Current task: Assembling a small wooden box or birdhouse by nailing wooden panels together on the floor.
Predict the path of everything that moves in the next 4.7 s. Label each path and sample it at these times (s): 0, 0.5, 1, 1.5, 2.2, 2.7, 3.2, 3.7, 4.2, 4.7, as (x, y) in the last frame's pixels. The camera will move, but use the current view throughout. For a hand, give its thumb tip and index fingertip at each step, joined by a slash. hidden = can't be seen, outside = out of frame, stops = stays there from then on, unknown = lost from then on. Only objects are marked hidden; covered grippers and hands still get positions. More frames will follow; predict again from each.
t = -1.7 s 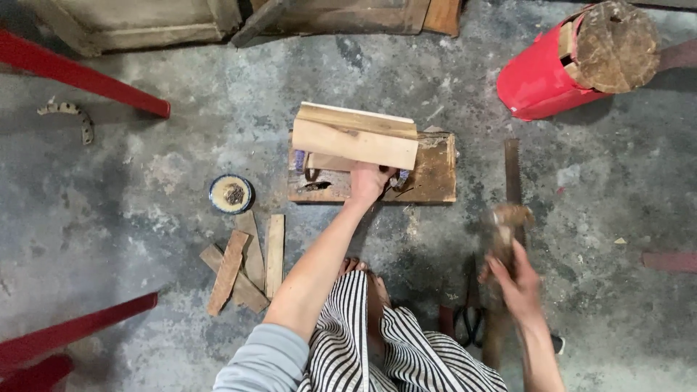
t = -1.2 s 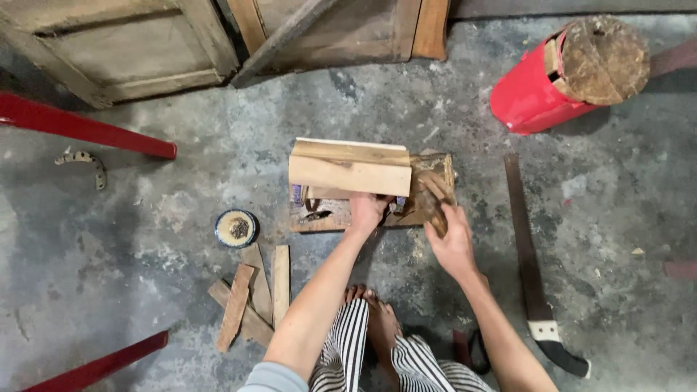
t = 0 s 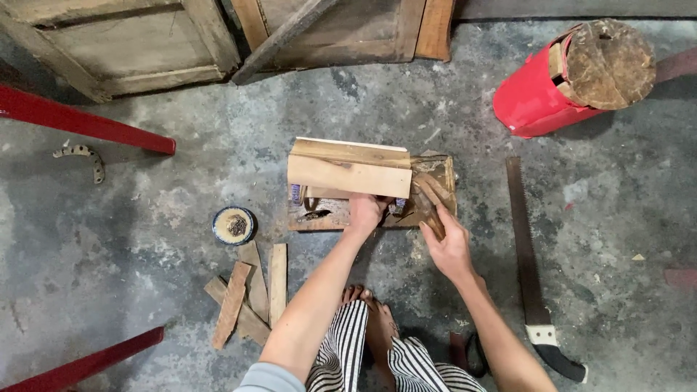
claw hammer with wooden handle: (441, 235) (441, 235) (437, 237) (434, 239) (435, 236) (437, 236) (438, 236) (437, 236) (429, 247) (431, 249)
left hand: (389, 199)/(385, 199) (377, 199)/(380, 199) (372, 185)/(365, 189) (374, 186)/(371, 187) (382, 195)/(385, 192) (387, 200)/(391, 193) (386, 205)/(389, 191) (379, 209)/(380, 191) (383, 205)/(384, 190) (384, 203)/(382, 184)

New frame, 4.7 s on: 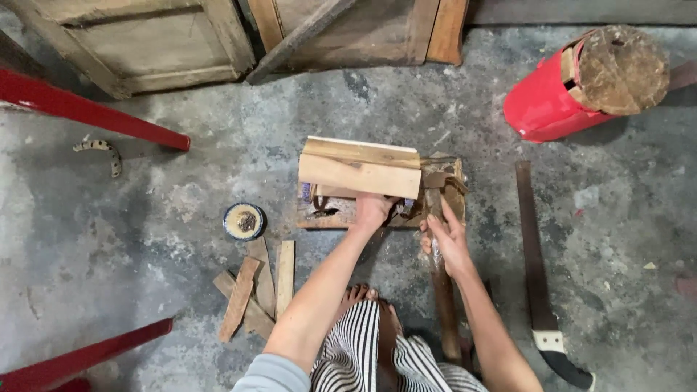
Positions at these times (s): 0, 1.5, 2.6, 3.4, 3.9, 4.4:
claw hammer with wooden handle: (438, 248) (444, 264) (444, 266) (422, 243) stops
left hand: (391, 203)/(390, 184) (397, 186)/(388, 193) (399, 209)/(401, 192) stops
right hand: (431, 216)/(441, 195) (434, 243)/(456, 218) (431, 263)/(455, 242) (412, 238)/(425, 210) stops

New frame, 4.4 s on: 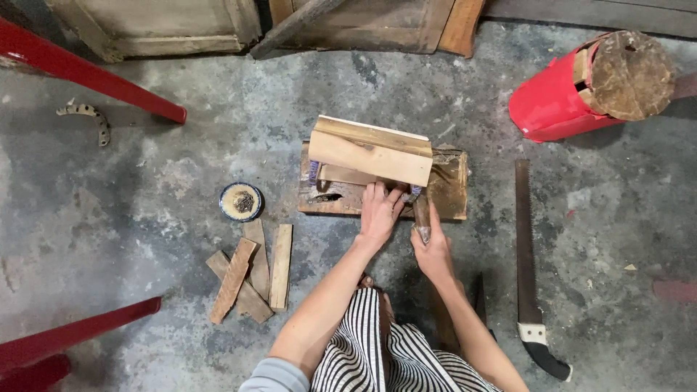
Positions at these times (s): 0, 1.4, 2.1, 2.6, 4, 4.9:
claw hammer with wooden handle: (425, 235) (430, 232) (427, 232) (428, 232) (433, 231) (460, 305)
right hand: (413, 232)/(431, 200) (417, 231)/(435, 198) (416, 231)/(432, 201) (415, 232)/(434, 201) (419, 230)/(438, 198) (450, 319)/(468, 294)

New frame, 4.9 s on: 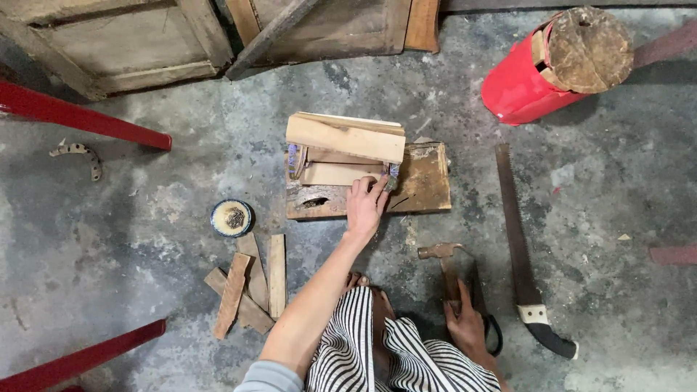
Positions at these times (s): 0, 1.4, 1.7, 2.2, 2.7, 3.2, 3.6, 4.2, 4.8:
claw hammer with wooden handle: (452, 292) (440, 279) stops
left hand: (385, 192)/(386, 175) (382, 185)/(377, 189) (382, 183)/(377, 190) (381, 182)/(375, 189) (380, 182)/(377, 185) (385, 194)/(386, 183) (387, 189)/(389, 179) (386, 192)/(385, 179) (373, 206)/(376, 186)
right hand: (447, 308)/(462, 282) (395, 185)/(388, 188) (393, 186)/(387, 188) (393, 184)/(387, 187) (392, 184)/(387, 186) (395, 184)/(388, 185) (398, 187)/(396, 176) (395, 182)/(395, 170) (390, 174)/(396, 172)

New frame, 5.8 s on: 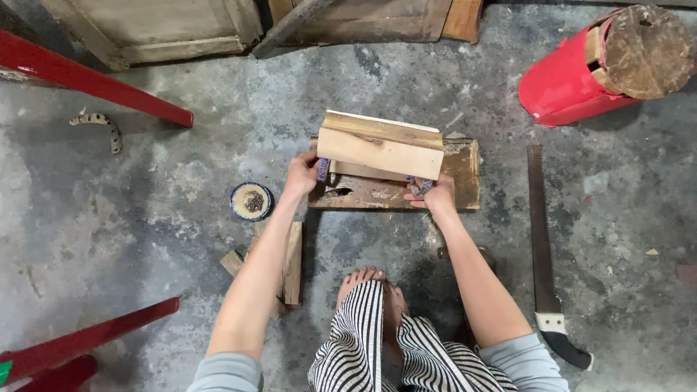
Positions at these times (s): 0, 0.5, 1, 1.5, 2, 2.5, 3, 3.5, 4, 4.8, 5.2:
claw hammer with wooden handle: (462, 291) (462, 291) (462, 291) (462, 291) (462, 291) (462, 291) (462, 291) (462, 291) (462, 291) (476, 291) (491, 247)
left hand: (321, 163)/(323, 155) (321, 161)/(326, 154) (326, 160)/(330, 151) (327, 157)/(327, 151) (330, 157)/(329, 152) (324, 156)/(326, 147) (386, 216)/(394, 203) (418, 194)/(417, 186) stops
right hand: (418, 175)/(423, 176) (419, 173)/(420, 177) (419, 173)/(419, 177) (418, 175)/(419, 178) (419, 173)/(422, 176) (418, 171)/(421, 173) (418, 169)/(421, 171) (419, 173)/(421, 168) (445, 190)/(446, 174) (465, 300)/(477, 295) (479, 243)/(489, 235)

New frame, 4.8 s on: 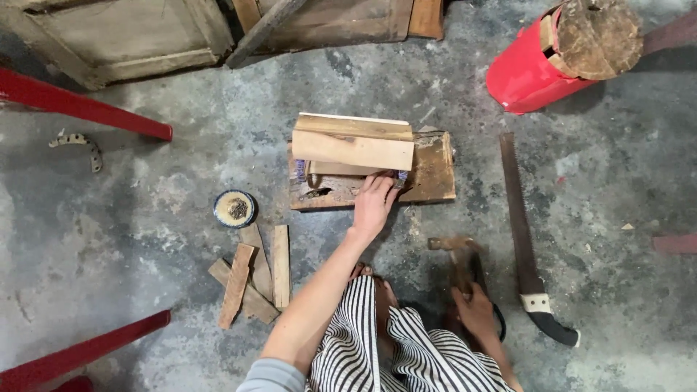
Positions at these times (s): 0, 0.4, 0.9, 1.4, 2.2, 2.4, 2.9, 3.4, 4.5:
claw hammer with wooden handle: (464, 283) (470, 237) (422, 220) (419, 219) (420, 217) (421, 215) (422, 216) (441, 221) (428, 267)
right hand: (455, 293)/(466, 287) (460, 234)/(469, 226) (412, 217)/(424, 190) (407, 212)/(418, 184) (409, 210)/(419, 180) (409, 209)/(419, 178) (408, 210)/(418, 180) (433, 220)/(449, 198) (397, 211)/(399, 194)

